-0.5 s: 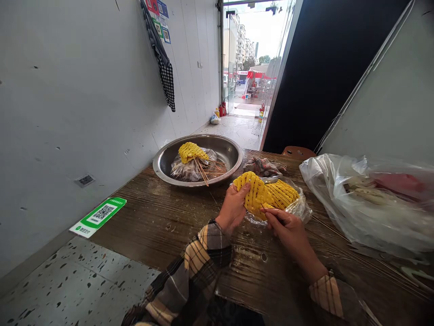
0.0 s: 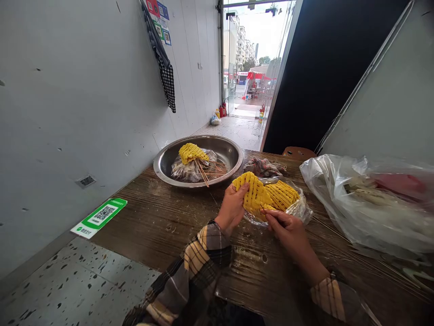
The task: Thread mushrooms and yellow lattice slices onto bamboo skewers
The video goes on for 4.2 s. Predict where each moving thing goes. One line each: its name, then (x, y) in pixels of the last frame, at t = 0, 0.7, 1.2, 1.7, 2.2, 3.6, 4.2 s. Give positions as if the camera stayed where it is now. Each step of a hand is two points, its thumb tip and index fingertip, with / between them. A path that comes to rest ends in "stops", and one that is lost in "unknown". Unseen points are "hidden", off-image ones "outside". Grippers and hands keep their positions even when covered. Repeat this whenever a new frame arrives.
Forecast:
left hand: (252, 182)/(253, 179) (254, 183)/(255, 178) (257, 185)/(257, 177) (260, 187)/(260, 179) (247, 180)/(248, 179) (253, 185)/(251, 178) (251, 187)/(251, 182)

